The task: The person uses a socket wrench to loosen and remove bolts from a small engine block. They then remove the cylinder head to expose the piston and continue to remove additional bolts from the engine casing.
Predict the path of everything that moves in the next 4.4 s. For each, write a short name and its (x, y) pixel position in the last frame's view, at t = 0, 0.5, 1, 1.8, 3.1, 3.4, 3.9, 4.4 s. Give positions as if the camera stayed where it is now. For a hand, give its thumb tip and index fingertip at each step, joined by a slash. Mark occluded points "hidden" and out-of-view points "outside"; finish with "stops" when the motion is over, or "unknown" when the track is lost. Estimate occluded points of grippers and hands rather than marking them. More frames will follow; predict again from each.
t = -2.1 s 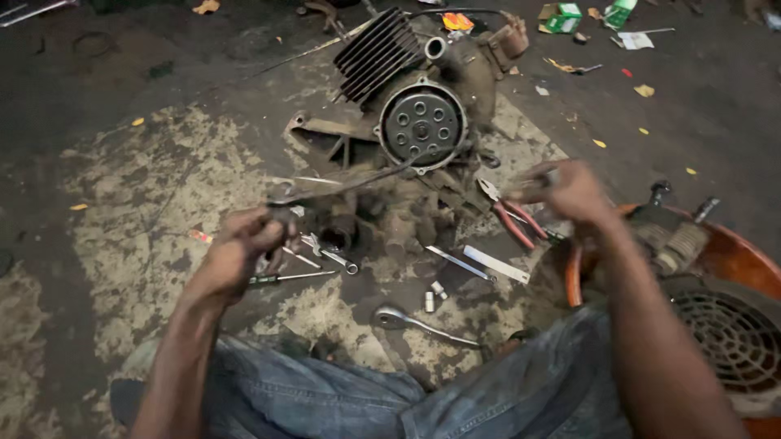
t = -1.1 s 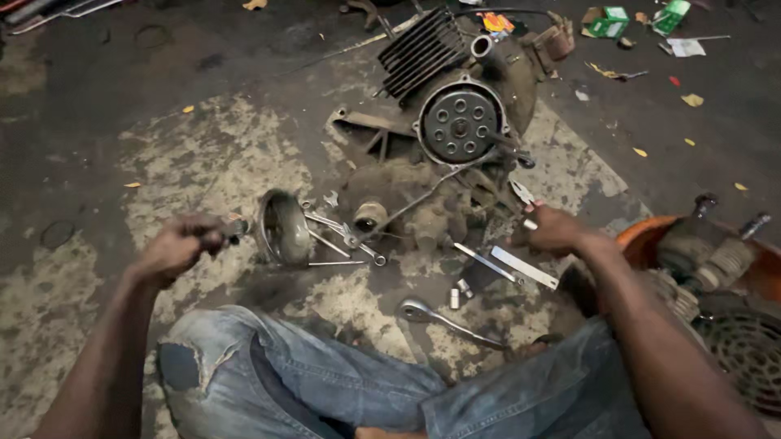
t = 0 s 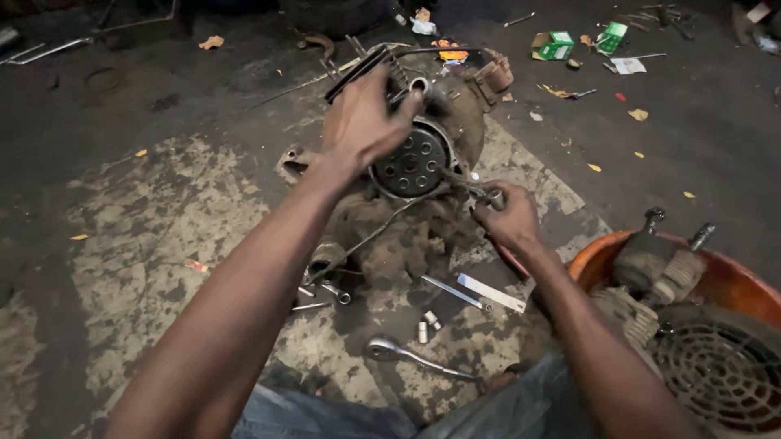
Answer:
small engine block: (403, 171) (413, 172) (412, 175) (417, 199) (407, 202) stops
socket extension bar: (478, 190) (482, 182) (502, 208) (439, 286) (425, 313) (390, 343) (408, 309) (384, 346)
left hand: (417, 95)/(387, 79) (439, 79)/(409, 90) (439, 81)/(415, 92) (423, 136)/(405, 132) (414, 330)/(416, 314) (388, 365)/(387, 348) (351, 337)/(342, 327) (395, 358)/(401, 351)
right hand: (480, 209)/(483, 190) (468, 201)/(485, 186) (500, 218)/(486, 205) (458, 312)/(458, 308) (416, 320)/(419, 302) (401, 358)/(412, 348) (440, 324)/(431, 311) (390, 348)/(400, 328)

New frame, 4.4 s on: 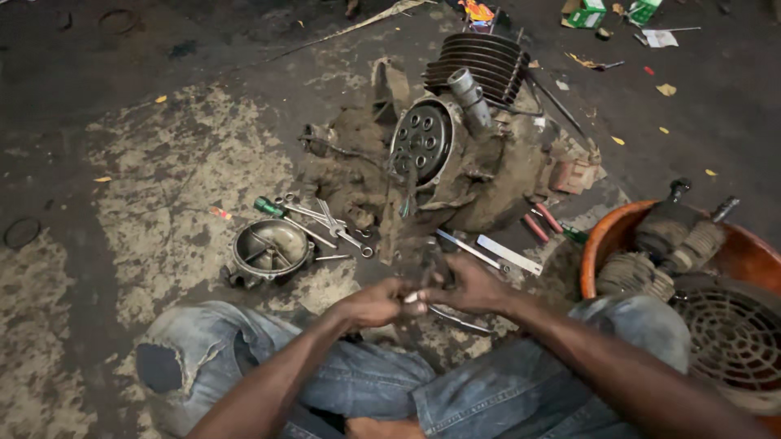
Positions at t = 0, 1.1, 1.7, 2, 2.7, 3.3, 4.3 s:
silver ratchet wrench: (449, 317) (449, 317) (435, 314) (440, 309) (596, 250) (629, 233) (627, 213)
socket extension bar: (415, 296) (422, 280) (422, 250) (509, 252) (544, 215) (546, 208) (548, 205)
left hand: (425, 308)/(428, 303) (414, 296)/(412, 272) (423, 273)/(422, 253) (472, 253)/(511, 226) (502, 207)/(529, 191) (499, 221)/(532, 189) (507, 214)/(531, 185)
right hand: (422, 297)/(431, 280) (427, 263)/(427, 279) (432, 319)/(431, 307) (438, 302)/(415, 285) (569, 272)/(564, 244) (606, 239)/(611, 233) (606, 216)/(622, 197)

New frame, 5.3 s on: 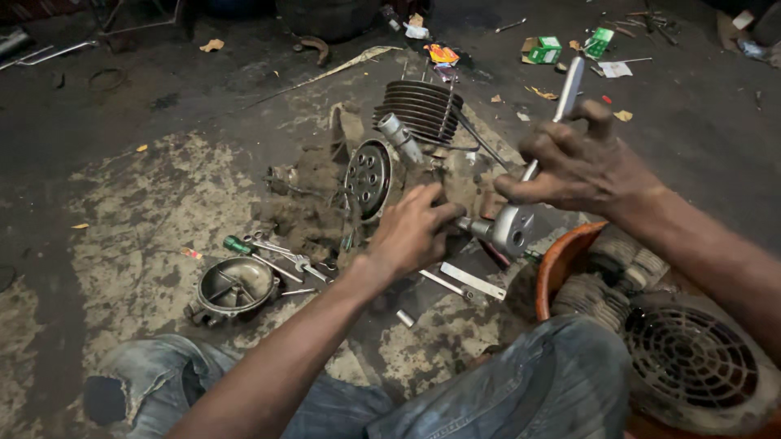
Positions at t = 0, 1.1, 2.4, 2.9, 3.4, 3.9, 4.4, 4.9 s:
silver ratchet wrench: (538, 159) (535, 164) (533, 142) (450, 205) (483, 271) (548, 234) (470, 189) (532, 242)
socket extension bar: (476, 228) (433, 208) (445, 209) (429, 214) (451, 218) (479, 224) stops
left hand: (441, 237)/(461, 208) (521, 229)/(511, 227) (528, 221)/(517, 225) (516, 248)/(517, 220) (470, 265)/(513, 224) (511, 255)/(502, 238) (502, 243)/(506, 208) (485, 238)/(497, 217)
right hand: (525, 159)/(505, 190) (578, 67)/(563, 94) (513, 45)/(489, 71) (357, 137)/(354, 129) (388, 366)/(372, 352) (516, 286)/(514, 275) (437, 139)/(441, 117) (544, 241)/(523, 245)

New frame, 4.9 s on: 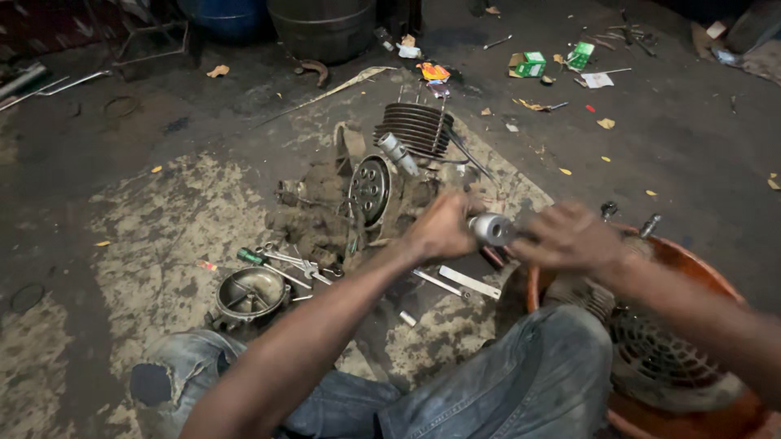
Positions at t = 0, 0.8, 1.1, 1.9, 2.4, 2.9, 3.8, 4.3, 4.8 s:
silver ratchet wrench: (525, 239) (484, 274) (501, 258) (464, 308) (521, 172) (504, 251) (563, 257) (574, 262) (573, 261)
left hand: (481, 238)/(492, 218) (473, 240)/(484, 216) (475, 237)/(485, 219) (462, 236)/(472, 212) (448, 240)/(476, 196) (461, 235)/(470, 197) (454, 231)/(452, 201) (441, 223)/(443, 199) (438, 226)/(439, 213)
right hand: (536, 238)/(516, 242) (504, 287)/(535, 280) (493, 290)/(496, 267) (456, 300)/(442, 253) (522, 162)/(532, 137) (480, 280)/(490, 248) (466, 236)/(479, 221) (460, 238)/(479, 216) (469, 235)/(485, 224)

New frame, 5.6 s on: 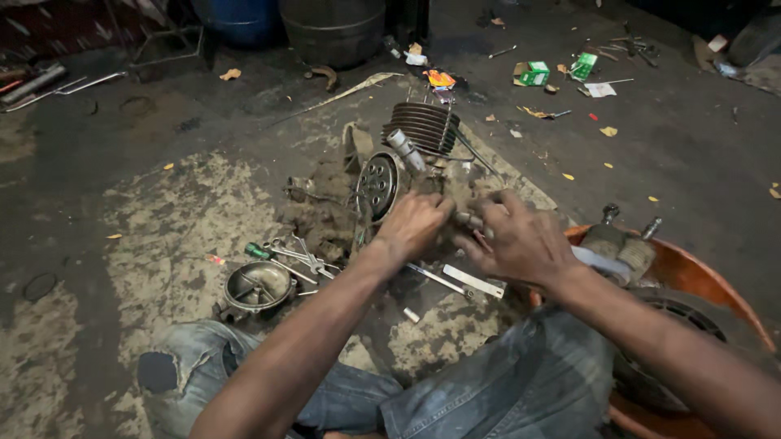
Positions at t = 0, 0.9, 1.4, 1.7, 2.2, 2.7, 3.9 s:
silver ratchet wrench: (569, 251) (571, 249) (569, 258) (567, 240) (554, 240) hidden (451, 299)
socket extension bar: (470, 221) (468, 226) (460, 227) (458, 220) (486, 229) hidden (374, 337)
small silver socket: hidden hidden (438, 218) (434, 216) (470, 235) hidden (392, 311)
left hand: (441, 230)/(445, 208) (439, 233)/(442, 209) (424, 226)/(431, 203) (419, 229)/(430, 199) (423, 222)/(429, 198) (416, 226)/(425, 201) (390, 217)/(395, 198)
right hand: (469, 237)/(481, 214) (475, 238)/(474, 216) (471, 243)/(475, 218) (480, 241)/(480, 230) (509, 237)/(501, 219) (372, 324)/(366, 306) (419, 214)/(428, 208)

